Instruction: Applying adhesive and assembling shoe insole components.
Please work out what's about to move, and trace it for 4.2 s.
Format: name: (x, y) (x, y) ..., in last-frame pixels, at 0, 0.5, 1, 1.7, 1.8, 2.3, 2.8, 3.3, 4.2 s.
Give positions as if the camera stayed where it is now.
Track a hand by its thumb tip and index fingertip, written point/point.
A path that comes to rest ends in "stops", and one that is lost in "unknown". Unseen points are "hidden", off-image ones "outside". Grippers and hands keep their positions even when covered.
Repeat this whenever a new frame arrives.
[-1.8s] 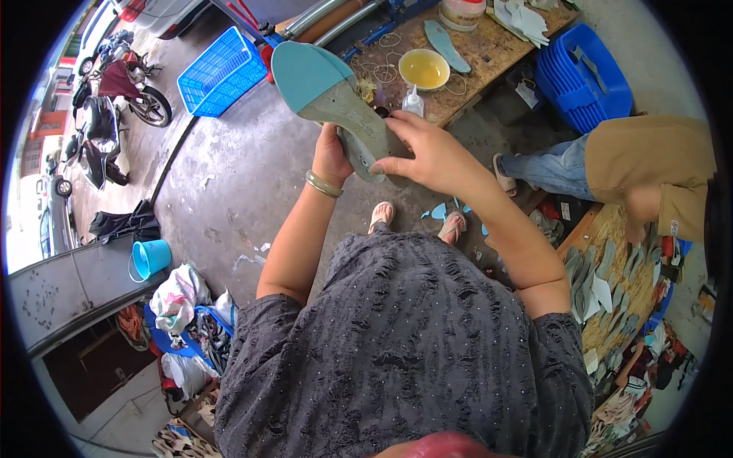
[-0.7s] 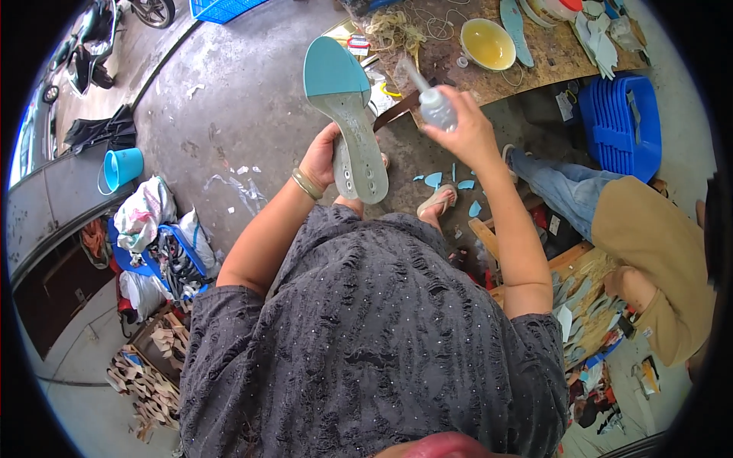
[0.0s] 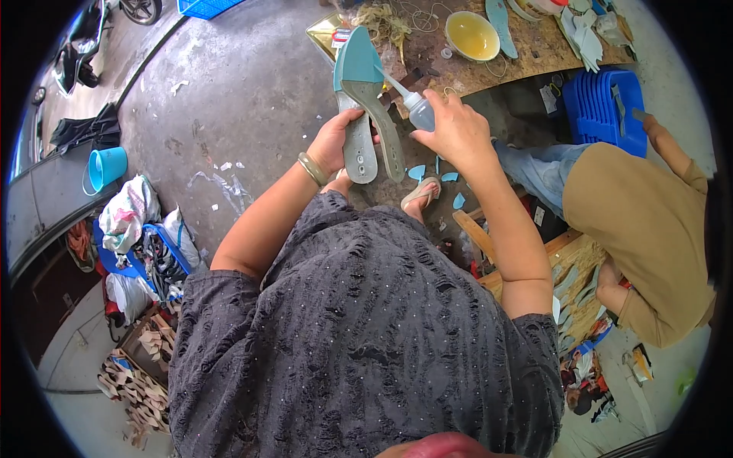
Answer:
grey insole with blue toe pad: (371, 101) (383, 94) (377, 87) (344, 90) (350, 86) (538, 167) (577, 282) (595, 261) (600, 251)
grey insole with blue toe pad: (357, 140) (369, 135) (367, 130) (351, 56) (356, 49) (422, 108) (520, 215) (555, 231) (588, 251)
clear glue squeeze bottle: (418, 109) (430, 103) (429, 102) (465, 71) stops
dark brown strap: hidden hidden hidden (401, 89) (400, 89) (442, 122) hidden hidden hidden
left hand: (357, 111)/(373, 116) (370, 106)/(384, 113) (365, 96)/(382, 100) (337, 92)/(364, 94) (343, 89)/(370, 91) (433, 119)/(443, 123) (526, 232)/(527, 236) (550, 236)/(545, 235) (605, 272)/(595, 273)
right hand: (421, 134)/(430, 96) (430, 129)/(443, 96) (432, 129)/(442, 92) (460, 81)/(481, 68) (455, 95)/(476, 80) (465, 198)/(483, 176) (556, 259)/(550, 261) (589, 237)/(577, 239) (565, 285)/(564, 275)

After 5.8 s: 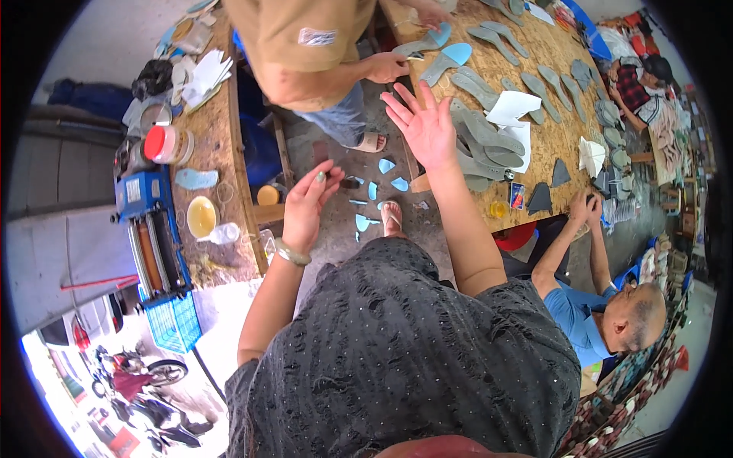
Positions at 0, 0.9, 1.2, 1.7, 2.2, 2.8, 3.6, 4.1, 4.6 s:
dark brown strap: (337, 171) (250, 278) (273, 318) (361, 371) (373, 349) (305, 318) (296, 295) (287, 288) (299, 308)
left hand: (321, 175)/(330, 163) (262, 297)/(266, 289) (272, 331)/(285, 320) (336, 383)/(358, 372) (284, 325)/(284, 314) (266, 283)/(261, 274) (276, 291)/(265, 272) (266, 292)/(256, 278) (251, 229)/(227, 230)
right hand: (454, 97)/(420, 79) (349, 305)/(352, 266) (327, 333)/(318, 314) (373, 355)/(353, 344) (409, 330)/(396, 323) (295, 306)/(295, 285) (286, 285)/(287, 275) (281, 281)/(280, 275) (317, 276)/(301, 280)

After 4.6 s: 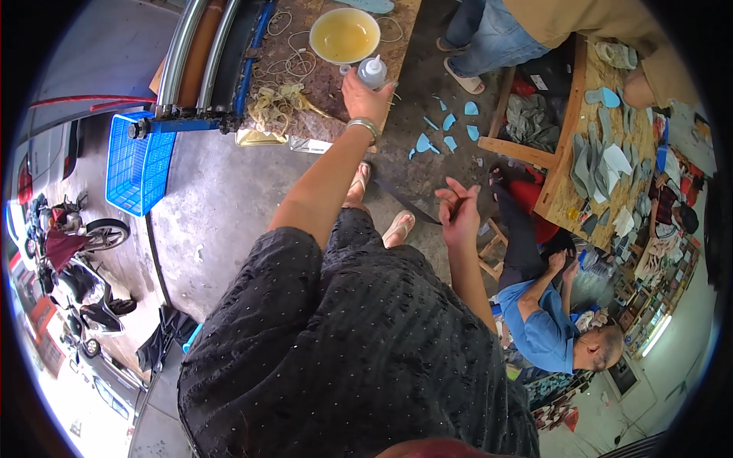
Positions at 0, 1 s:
clear glue squeeze bottle: (372, 73) (453, 270)
dark brown strap: (421, 211) (431, 303)
left hand: (389, 88)/(352, 69) (446, 275)/(452, 245)
right hand: (474, 187)/(446, 181) (451, 301)/(457, 279)

